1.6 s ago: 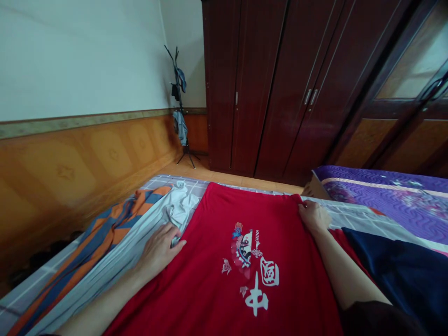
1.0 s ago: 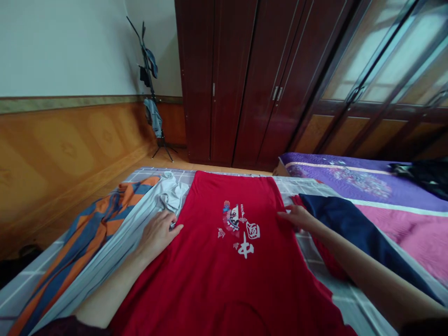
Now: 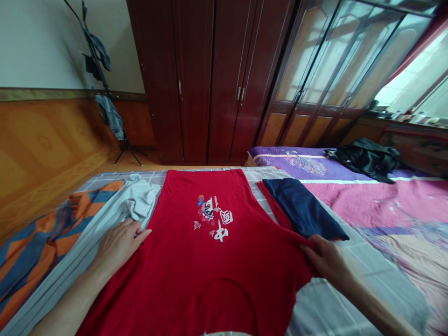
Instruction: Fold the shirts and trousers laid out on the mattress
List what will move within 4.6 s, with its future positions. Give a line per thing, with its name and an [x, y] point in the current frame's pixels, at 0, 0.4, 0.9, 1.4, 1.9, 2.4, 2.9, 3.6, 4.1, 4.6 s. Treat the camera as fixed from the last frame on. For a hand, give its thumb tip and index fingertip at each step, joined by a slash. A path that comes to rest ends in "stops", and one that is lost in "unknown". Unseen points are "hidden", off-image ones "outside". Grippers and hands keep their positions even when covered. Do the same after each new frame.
red printed T-shirt: [206, 238] [209, 237] [209, 239] [209, 240] [209, 233] [213, 217] [207, 209] [204, 204] [205, 203] [208, 212]
pale blue shirt: [94, 233] [100, 230] [95, 241] [82, 246] stops
left hand: [148, 229]/[138, 237] [145, 229]/[151, 219] [97, 229]/[105, 213] [135, 222]/[150, 205] [182, 196]/[184, 186] [184, 191]/[174, 183] [183, 190]/[170, 181] [183, 189]/[170, 182] stops
right hand: [298, 247]/[305, 256] [290, 229]/[289, 225] [247, 202]/[250, 193] [247, 202]/[248, 194] [234, 210]/[234, 198] [232, 180]/[235, 172] [188, 179]/[185, 175] [172, 173]/[173, 171] [162, 174]/[165, 167] [190, 174]/[195, 165]

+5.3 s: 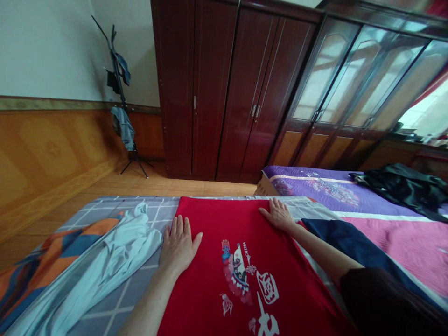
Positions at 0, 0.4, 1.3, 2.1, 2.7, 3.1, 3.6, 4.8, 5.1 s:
red printed T-shirt: [234, 280] [234, 281] [237, 303] [239, 307] [240, 335] [257, 331] [264, 331] outside outside
left hand: [198, 234]/[186, 219] [198, 234]/[186, 219] [198, 233]/[185, 218] [197, 233]/[186, 219] [202, 256]/[196, 232] outside outside outside outside/[202, 324]
right hand: [259, 210]/[267, 200] [258, 218]/[266, 205] [291, 288]/[296, 258] [273, 292]/[270, 257] outside unknown

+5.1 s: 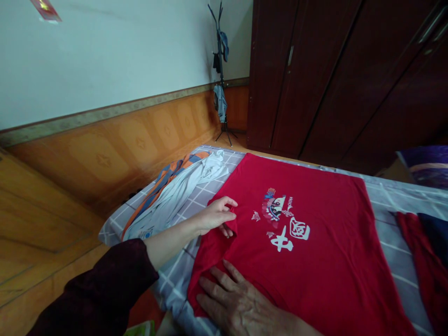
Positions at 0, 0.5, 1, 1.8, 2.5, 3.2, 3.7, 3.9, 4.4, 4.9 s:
red printed T-shirt: [281, 238] [281, 238] [279, 238] [278, 237] [261, 234] [256, 233] [256, 232] stops
left hand: [239, 217]/[237, 208] [217, 204]/[221, 192] [229, 220]/[230, 199] [268, 290]/[282, 254] outside outside [287, 304]/[322, 318] [292, 301]/[308, 309] [286, 264]/[286, 272] outside
right hand: [210, 318]/[194, 296] [211, 330]/[205, 268] [210, 332]/[205, 275] [285, 285]/[269, 245] outside [336, 291]/[348, 283] outside/[386, 322] outside outside/[353, 318] outside/[390, 318]

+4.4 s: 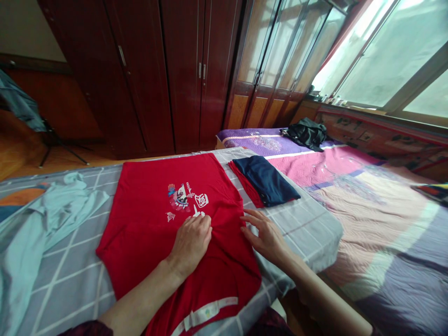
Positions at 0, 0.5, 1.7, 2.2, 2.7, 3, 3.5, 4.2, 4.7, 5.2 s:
red printed T-shirt: [176, 224] [176, 223] [177, 223] [177, 224] [178, 223] [179, 223] [179, 222] [180, 221] [187, 225] [189, 223]
left hand: [207, 226]/[209, 230] [231, 256]/[241, 246] [253, 299]/[259, 281] [238, 257]/[242, 254] [242, 276]/[245, 246] [245, 284]/[248, 250] [242, 283]/[249, 249] [244, 286]/[244, 250] [192, 256]/[200, 241] outside/[172, 315]
right hand: [244, 227]/[238, 219] [249, 213]/[244, 206] [234, 204]/[232, 192] [214, 222]/[210, 204] [220, 213]/[215, 199] [215, 215]/[211, 198] [205, 198]/[209, 182] [200, 204]/[201, 188] [262, 268]/[238, 261] [263, 266]/[252, 269]

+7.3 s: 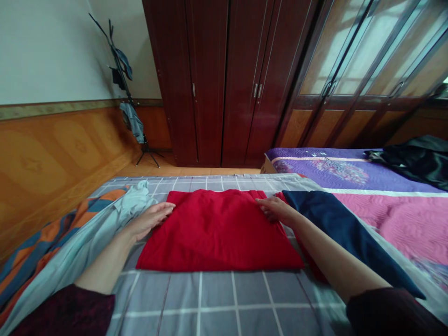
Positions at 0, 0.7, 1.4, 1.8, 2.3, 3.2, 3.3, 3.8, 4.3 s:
red printed T-shirt: [218, 229] [218, 238] [217, 245] [217, 236] [212, 237] [213, 238] [215, 240] [215, 242] [221, 237]
left hand: [176, 210]/[177, 209] [145, 260]/[153, 242] [207, 219]/[207, 207] [200, 216]/[194, 202] [189, 210]/[186, 199] [201, 230]/[201, 208] [188, 228]/[190, 208] [180, 265]/[179, 232] [222, 275]/[215, 234]
right hand: [254, 200]/[263, 209] [298, 257]/[288, 243] [228, 223]/[228, 208] [229, 222]/[234, 204] [228, 230]/[226, 211] [228, 229]/[226, 210] [227, 229]/[226, 210] [227, 229]/[226, 211] [217, 263]/[211, 233]

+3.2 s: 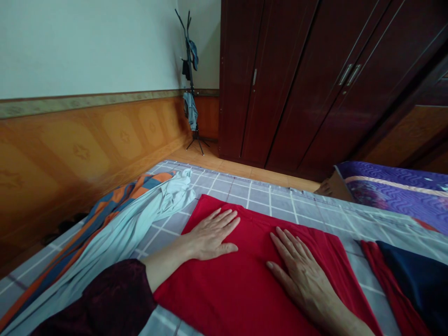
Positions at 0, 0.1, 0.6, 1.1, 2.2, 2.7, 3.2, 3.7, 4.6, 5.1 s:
red printed T-shirt: [249, 266] [250, 270] [250, 273] [261, 276] [258, 284] [253, 278] [254, 270] [252, 271] [255, 273] [248, 269]
left hand: [236, 251]/[240, 221] [221, 240]/[226, 215] [205, 283]/[211, 241] [254, 335]/[253, 266] [267, 326]/[283, 284] [314, 247]/[316, 245] [318, 249]/[320, 252] [321, 244]/[319, 245] [358, 305]/[338, 259] [337, 271]/[324, 239]
right hand: [270, 263]/[271, 235] [269, 263]/[271, 235] [269, 263]/[271, 236] [249, 309]/[247, 261] outside/[340, 333] outside outside outside outside outside

